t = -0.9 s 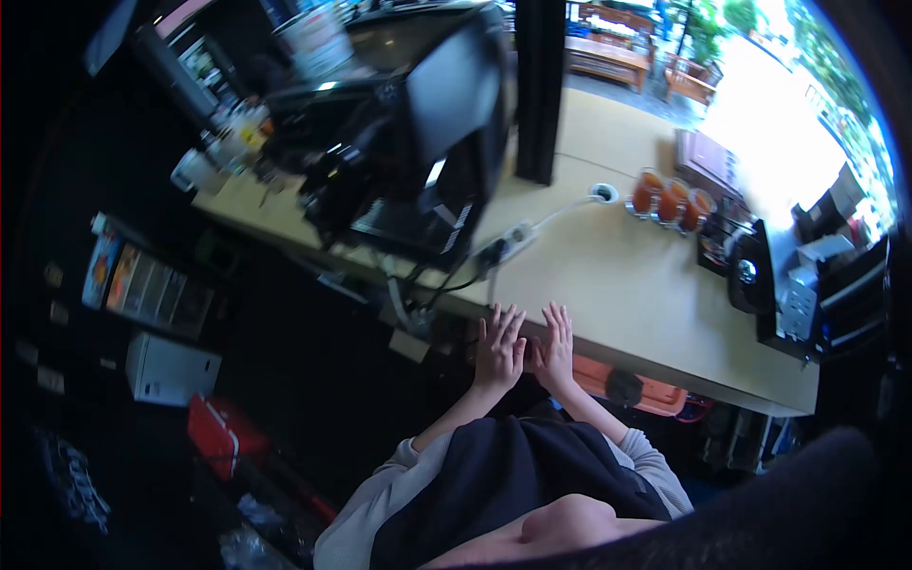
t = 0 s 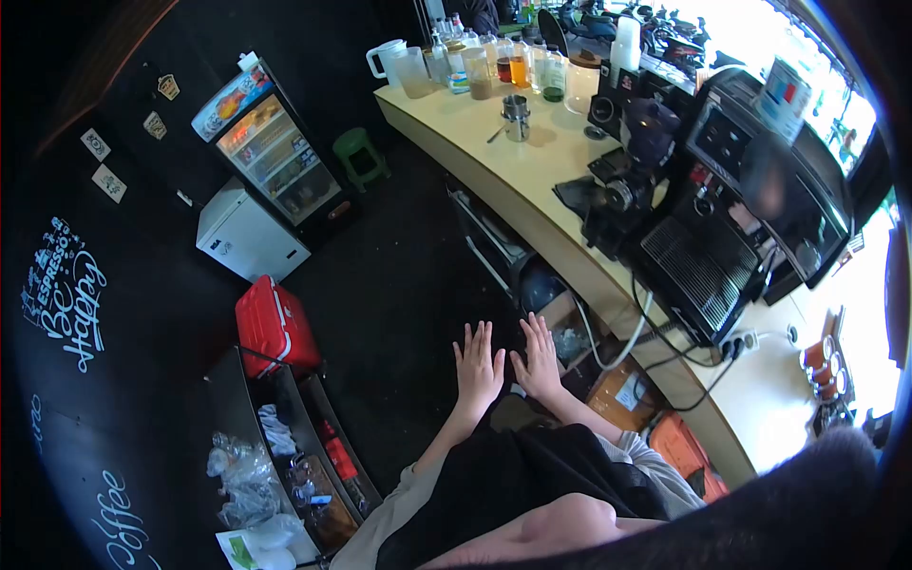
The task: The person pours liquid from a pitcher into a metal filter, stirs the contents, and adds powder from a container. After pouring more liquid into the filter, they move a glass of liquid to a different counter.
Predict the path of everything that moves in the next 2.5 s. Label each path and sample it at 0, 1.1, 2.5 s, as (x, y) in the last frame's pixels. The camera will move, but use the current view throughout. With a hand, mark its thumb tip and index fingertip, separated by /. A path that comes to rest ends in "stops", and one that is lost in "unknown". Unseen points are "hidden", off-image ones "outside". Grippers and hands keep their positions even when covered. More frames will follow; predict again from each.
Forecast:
left hand: (503, 347)/(488, 320) (464, 166)/(466, 148) (525, 129)/(524, 117)
right hand: (513, 351)/(525, 317) (465, 170)/(472, 153) (567, 185)/(592, 182)

